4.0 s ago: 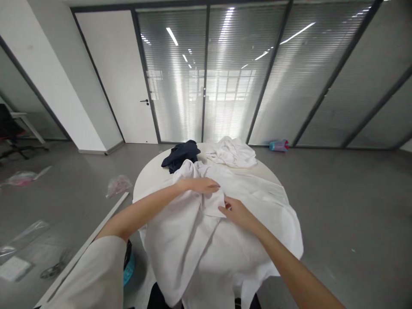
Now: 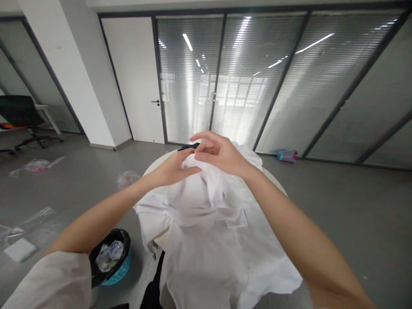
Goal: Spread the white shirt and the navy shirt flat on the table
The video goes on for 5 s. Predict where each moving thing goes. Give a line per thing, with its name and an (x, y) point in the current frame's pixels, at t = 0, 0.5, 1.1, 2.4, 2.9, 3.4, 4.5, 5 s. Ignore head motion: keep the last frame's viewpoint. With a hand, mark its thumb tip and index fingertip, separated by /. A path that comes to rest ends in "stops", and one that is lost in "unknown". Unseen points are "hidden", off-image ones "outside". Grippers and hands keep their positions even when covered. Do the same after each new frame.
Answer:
white button-up shirt: (193, 193) (174, 192) (194, 206) (216, 130) (284, 74) (266, 229) (216, 235) (217, 226)
left hand: (204, 170)/(202, 162) (156, 145)/(155, 151) (193, 182)/(202, 162) (200, 89)/(187, 90) unknown
right hand: (195, 155)/(192, 143) (190, 190)/(186, 177) (206, 161)/(205, 169) (302, 46)/(285, 59) unknown

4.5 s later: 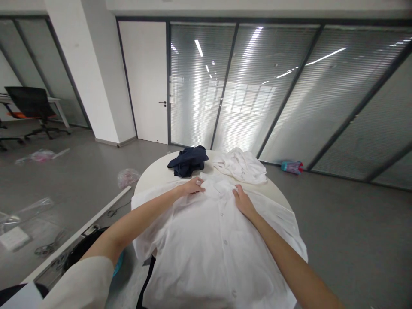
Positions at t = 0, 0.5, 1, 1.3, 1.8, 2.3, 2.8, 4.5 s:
white button-up shirt: (212, 245) (214, 235) (217, 244) (215, 247) (216, 243) (216, 241) (218, 238) (216, 243)
left hand: (207, 190)/(204, 185) (202, 180)/(205, 173) (201, 184)/(205, 179) (216, 177)/(218, 174) (220, 181)/(221, 180) (222, 183)/(221, 182) (222, 184)/(222, 184) (220, 180)/(219, 181)
right hand: (234, 190)/(232, 188) (225, 184)/(227, 182) (271, 216)/(273, 213) (301, 262)/(303, 255) (323, 267)/(324, 272) (317, 248)/(310, 255) unknown

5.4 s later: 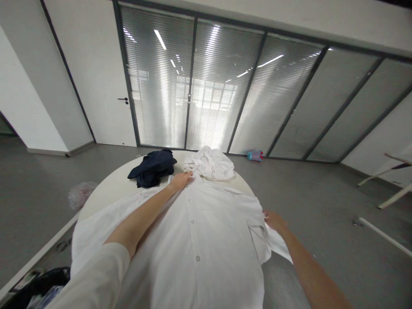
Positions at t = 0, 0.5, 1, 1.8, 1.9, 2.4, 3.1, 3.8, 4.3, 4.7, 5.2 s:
white button-up shirt: (192, 242) (190, 246) (173, 252) (169, 253) (166, 251) (177, 239) (189, 249) (182, 260) (189, 253) (192, 255) (188, 247)
left hand: (192, 179)/(193, 176) (149, 200)/(148, 200) (118, 230)/(110, 231) (90, 241)/(101, 229) (81, 246)/(93, 234) (63, 241)/(58, 237) (120, 217)/(116, 209) (84, 262)/(78, 253) outside/(134, 304) outside outside

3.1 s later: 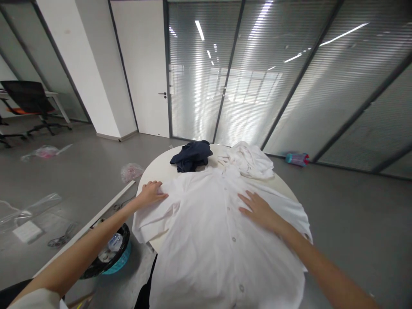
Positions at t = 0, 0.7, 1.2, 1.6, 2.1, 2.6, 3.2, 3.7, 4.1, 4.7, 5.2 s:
white button-up shirt: (222, 236) (220, 243) (222, 242) (225, 246) (224, 270) stops
navy shirt: (192, 155) (192, 155) (192, 155) (192, 155) (192, 155) (192, 155) (189, 157) (221, 123) (272, 139) (223, 239) (213, 241)
left hand: (166, 195)/(163, 187) (149, 220)/(144, 213) (171, 308)/(175, 265) (170, 303)/(175, 271) (158, 304)/(179, 287) (212, 194)/(213, 183) stops
right hand: (239, 207)/(238, 195) (275, 232)/(269, 227) outside/(272, 307) outside (333, 259)/(333, 253) (234, 191)/(232, 185) (198, 157)/(196, 152) (240, 101)/(236, 100) (320, 100)/(302, 102) (229, 286)/(211, 289) (266, 239)/(259, 224)

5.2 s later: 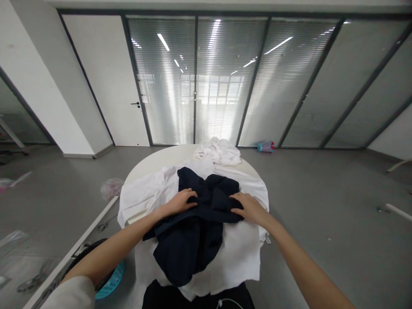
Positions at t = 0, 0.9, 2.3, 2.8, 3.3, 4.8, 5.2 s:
navy shirt: (193, 219) (189, 198) (185, 181) (201, 173) (187, 180) (177, 188) (183, 189)
left hand: (199, 204)/(198, 200) (189, 211)/(189, 171) (185, 159)/(185, 143) (184, 196)/(188, 174) (182, 165)/(192, 162) (140, 184)/(143, 169) (206, 188)/(205, 166)
right hand: (233, 206)/(227, 197) (208, 162)/(208, 162) (195, 147)/(196, 134) (243, 133)/(242, 131) (197, 176)/(193, 160) (232, 179)/(233, 170) (238, 178)/(236, 178)

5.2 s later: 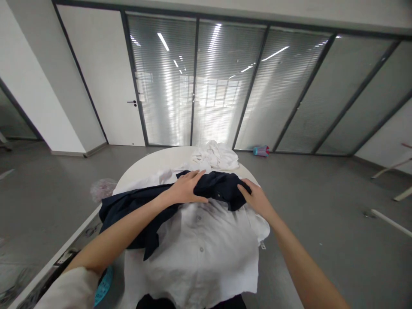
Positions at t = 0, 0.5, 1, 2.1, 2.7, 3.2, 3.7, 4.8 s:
navy shirt: (180, 196) (185, 190) (165, 205) (181, 104) (207, 224) (202, 226) (202, 217) (202, 222)
left hand: (204, 195)/(204, 171) (178, 157)/(175, 138) (167, 180)/(175, 182) unknown
right hand: (238, 186)/(235, 185) (236, 171)/(237, 168) (219, 176)/(209, 165) unknown

